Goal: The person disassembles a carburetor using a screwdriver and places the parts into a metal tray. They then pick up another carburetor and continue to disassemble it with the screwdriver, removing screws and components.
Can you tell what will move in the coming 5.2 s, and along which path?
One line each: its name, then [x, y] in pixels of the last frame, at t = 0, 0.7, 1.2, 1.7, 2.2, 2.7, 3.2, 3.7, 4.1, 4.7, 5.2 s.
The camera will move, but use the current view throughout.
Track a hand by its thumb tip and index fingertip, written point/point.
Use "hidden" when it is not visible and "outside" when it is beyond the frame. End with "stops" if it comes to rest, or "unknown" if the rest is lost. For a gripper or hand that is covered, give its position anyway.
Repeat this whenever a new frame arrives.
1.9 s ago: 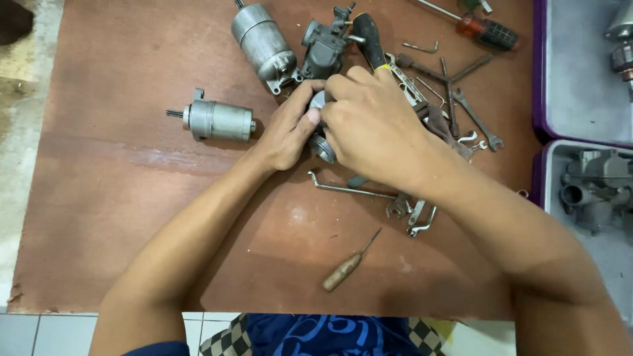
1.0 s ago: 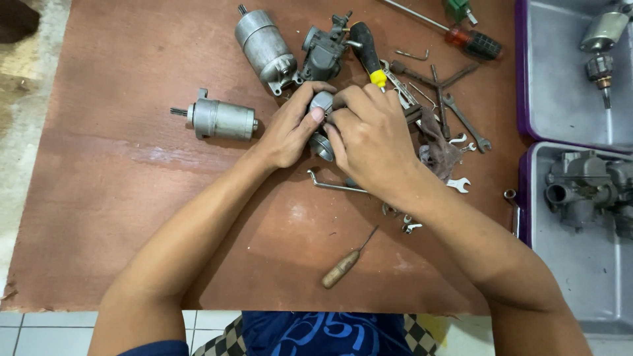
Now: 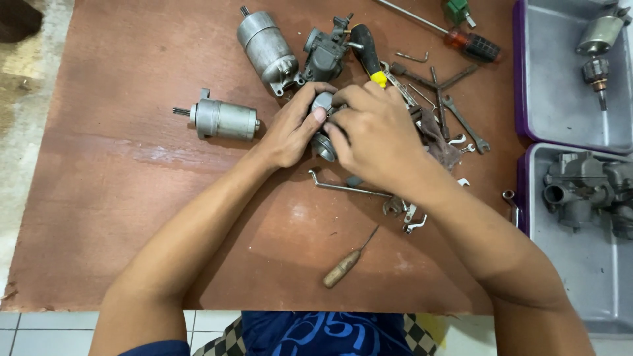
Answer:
silver carburetor with open jets: [323, 128] [345, 128] [344, 127] [346, 126] [346, 126] [345, 126] [347, 129] [346, 130] [343, 131] stops
dark brown-handled screwdriver: hidden [401, 121] [395, 113] [384, 103] [375, 107] [403, 83] [410, 67] [397, 73] [392, 83] [398, 86] [397, 88]
left hand: [322, 110]/[336, 87] [319, 111]/[334, 89] [320, 112]/[334, 89] [321, 113]/[335, 88] [318, 114]/[334, 88] [319, 118]/[332, 89] [326, 116]/[332, 94] [325, 118]/[331, 94] [324, 118]/[329, 95] [329, 123]/[330, 95] [332, 126]/[330, 95]
right hand: [329, 126]/[336, 126] [408, 155]/[420, 154] [424, 128]/[429, 120] [417, 120]/[403, 105] [377, 120]/[387, 124] [402, 93]/[416, 75] [397, 90]/[433, 32] [385, 96]/[418, 45] [370, 109]/[398, 60] [373, 107]/[405, 67] [369, 109]/[407, 63]

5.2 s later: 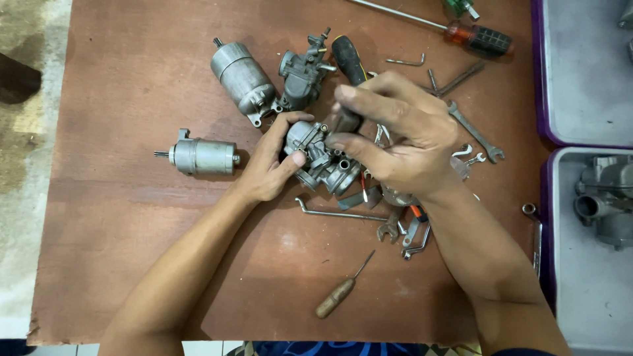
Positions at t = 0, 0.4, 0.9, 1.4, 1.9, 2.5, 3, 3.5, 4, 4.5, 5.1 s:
dark brown-handled screwdriver: [345, 121] [344, 128] [340, 130] [340, 129] [339, 134] [336, 142] [341, 139] [340, 137] [340, 138] [337, 141] [333, 148]
right hand: [327, 142]/[345, 96] [355, 136]/[338, 104] [345, 140]/[337, 112] [337, 138]/[335, 109] [333, 144]/[330, 115] [320, 159]/[328, 120] [325, 155]/[333, 119] [322, 154]/[332, 113] [323, 153]/[331, 117] [325, 155]/[325, 116] [324, 155]/[319, 134]

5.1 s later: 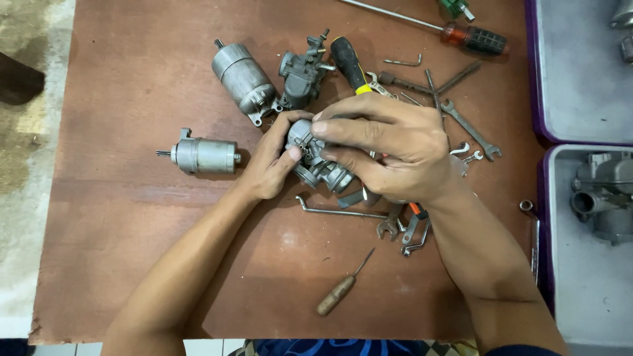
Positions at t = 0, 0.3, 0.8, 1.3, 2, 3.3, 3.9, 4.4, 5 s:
dark brown-handled screwdriver: [331, 144] [348, 123] [324, 127] [324, 131] [308, 136] [305, 152] [308, 147] [310, 142] [306, 142]
left hand: [301, 149]/[310, 118] [300, 147]/[310, 116] [297, 146]/[310, 118] [302, 147]/[311, 118] [299, 146]/[306, 103] [299, 146]/[310, 124] [299, 146]/[308, 118] [298, 145]/[310, 118] [300, 145]/[306, 108]
right hand: [322, 152]/[317, 130] [340, 137]/[352, 99] [317, 141]/[324, 110] [317, 147]/[321, 114] [296, 151]/[290, 118] [314, 161]/[282, 137] [293, 157]/[288, 132] [294, 153]/[291, 122] [308, 159]/[283, 118]

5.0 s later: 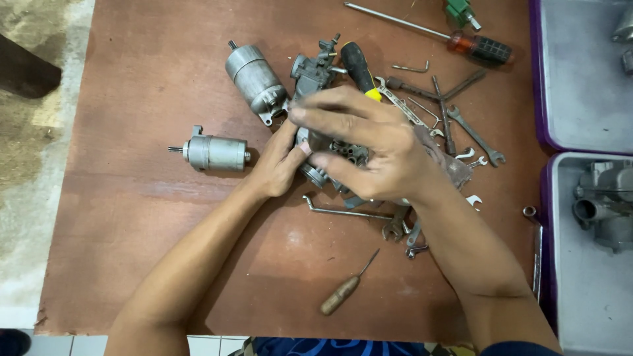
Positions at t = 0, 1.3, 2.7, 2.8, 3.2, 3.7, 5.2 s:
silver carburetor with open jets: [329, 158] [327, 167] [334, 168] [333, 170] [331, 172] [321, 165] [333, 156]
dark brown-handled screwdriver: [318, 140] [317, 146] [306, 124] [302, 130] [301, 146] hidden [346, 102]
left hand: [308, 146]/[315, 110] [307, 146]/[317, 119] [323, 191]/[322, 130] [333, 194]/[323, 142] [336, 193]/[323, 123] [335, 195]/[322, 123] [323, 188]/[319, 115]
right hand: [319, 157]/[298, 116] [317, 157]/[301, 132] [291, 144]/[271, 138] [296, 135]/[280, 142] [283, 92]/[290, 140] [310, 84]/[300, 133] [328, 52]/[334, 100]

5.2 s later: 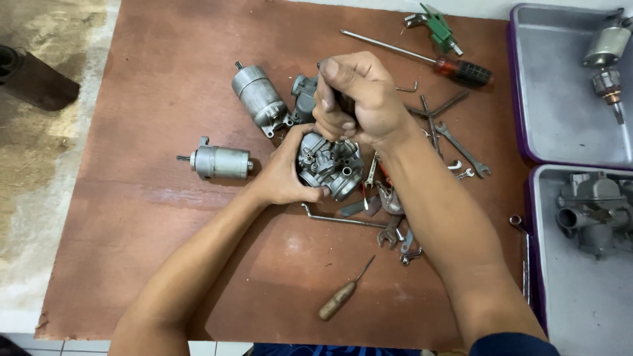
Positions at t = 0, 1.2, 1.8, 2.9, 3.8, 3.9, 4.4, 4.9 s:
silver carburetor with open jets: [329, 164] [330, 169] [328, 170] [352, 151] [549, 162] [559, 169] outside outside
dark brown-handled screwdriver: [343, 107] [338, 118] [350, 149] [450, 135] [594, 204] [603, 212] outside outside
left hand: [321, 193]/[317, 128] [330, 196]/[318, 134] [328, 196]/[319, 135] [353, 179]/[341, 116] [517, 186]/[555, 119] [526, 191]/[565, 125] [600, 252]/outside [551, 250]/outside
right hand: [329, 66]/[333, 106] [316, 122]/[316, 111] [338, 104]/[347, 153] [432, 116]/[429, 139] [557, 201]/[589, 175] [575, 205]/[598, 182] outside outside

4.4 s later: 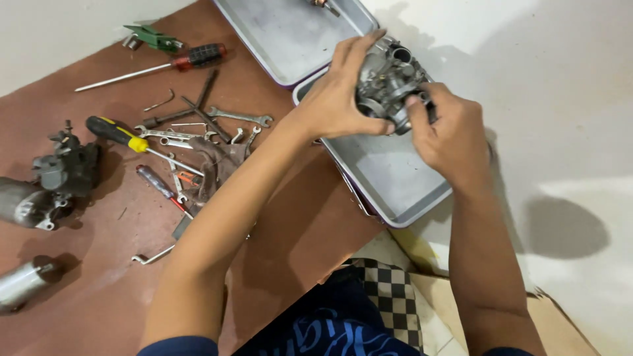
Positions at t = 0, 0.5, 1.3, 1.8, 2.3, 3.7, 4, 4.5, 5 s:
silver carburetor with open jets: [393, 91] [435, 114] [448, 127] [445, 133] [449, 128] [439, 128] [444, 135] [440, 145] [457, 127]
dark brown-handled screwdriver: [429, 109] [472, 126] [481, 132] [479, 140] [485, 138] [483, 139] [481, 173] [478, 175] [490, 154]
left hand: [386, 131]/[379, 29] [383, 146]/[413, 43] [388, 129]/[411, 51] [403, 81]/[396, 48] [400, 79]/[419, 59] [401, 74]/[420, 47] stops
right hand: [417, 103]/[417, 93] [462, 122]/[464, 115] [476, 133]/[474, 135] [472, 140]/[475, 135] [478, 135]/[476, 147] [457, 159]/[460, 126] [450, 168]/[459, 142] [436, 177]/[481, 136] [459, 159]/[487, 110]

